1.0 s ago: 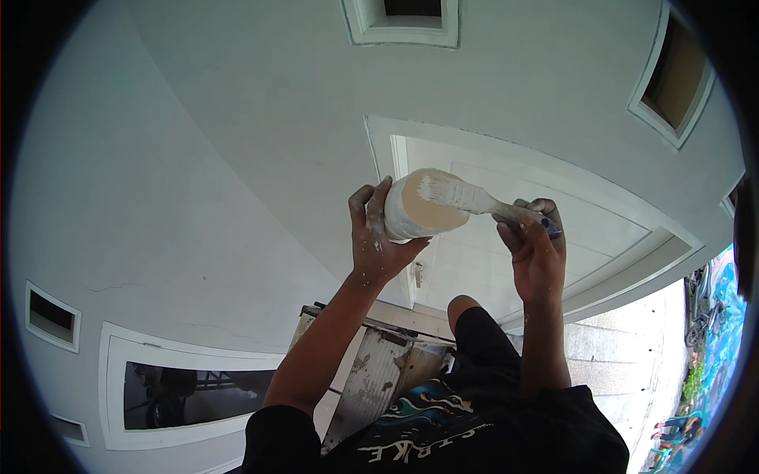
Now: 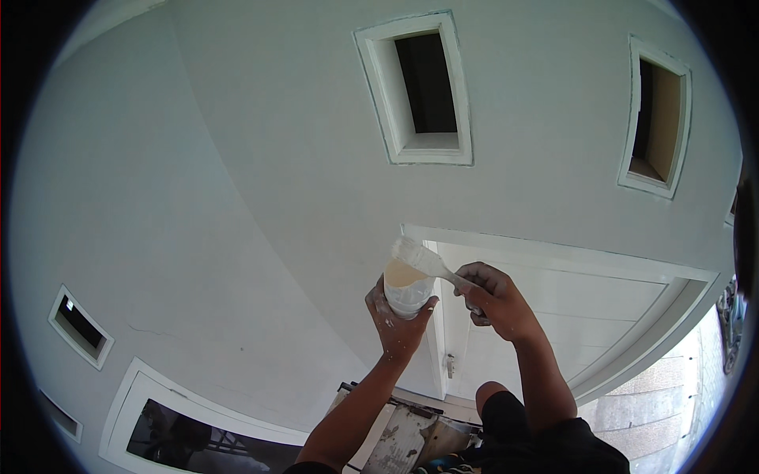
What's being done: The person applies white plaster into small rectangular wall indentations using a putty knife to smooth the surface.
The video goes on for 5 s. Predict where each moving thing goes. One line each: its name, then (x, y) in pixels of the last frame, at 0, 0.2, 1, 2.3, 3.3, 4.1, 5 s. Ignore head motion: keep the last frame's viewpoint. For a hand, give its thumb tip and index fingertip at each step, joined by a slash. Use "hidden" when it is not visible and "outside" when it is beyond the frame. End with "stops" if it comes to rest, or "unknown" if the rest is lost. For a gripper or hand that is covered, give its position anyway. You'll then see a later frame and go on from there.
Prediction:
paint-covered paintbrush: (439, 270) (453, 232) (402, 78) (403, 74) (404, 78) (418, 76) (420, 72)
right hand: (462, 288)/(456, 282) (467, 254)/(458, 248) (402, 102)/(394, 89) (395, 85)/(385, 78) (400, 89)/(391, 86) (409, 82)/(399, 74) (417, 90)/(405, 81)

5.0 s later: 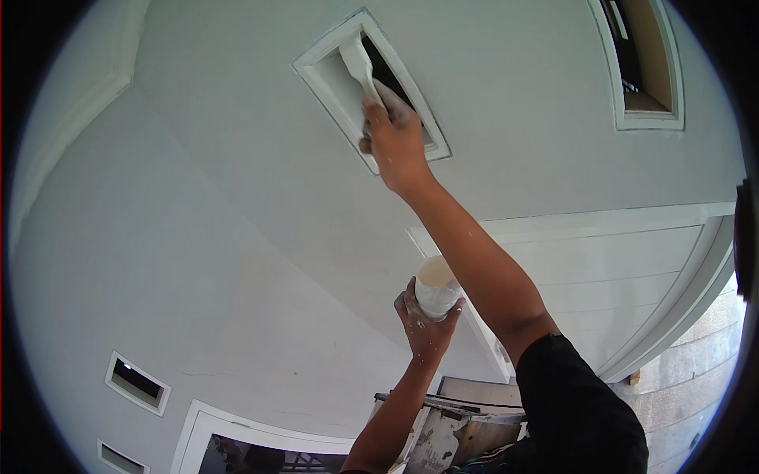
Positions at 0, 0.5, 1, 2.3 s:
white plastic paint cup: (436, 287) (449, 282) (455, 279) (460, 277)
paint-covered paintbrush: (366, 81) (391, 80) (380, 59) (389, 71)
right hand: (368, 100)/(357, 94) (392, 96)/(379, 97) (375, 68)/(369, 61) (396, 83)/(394, 86)

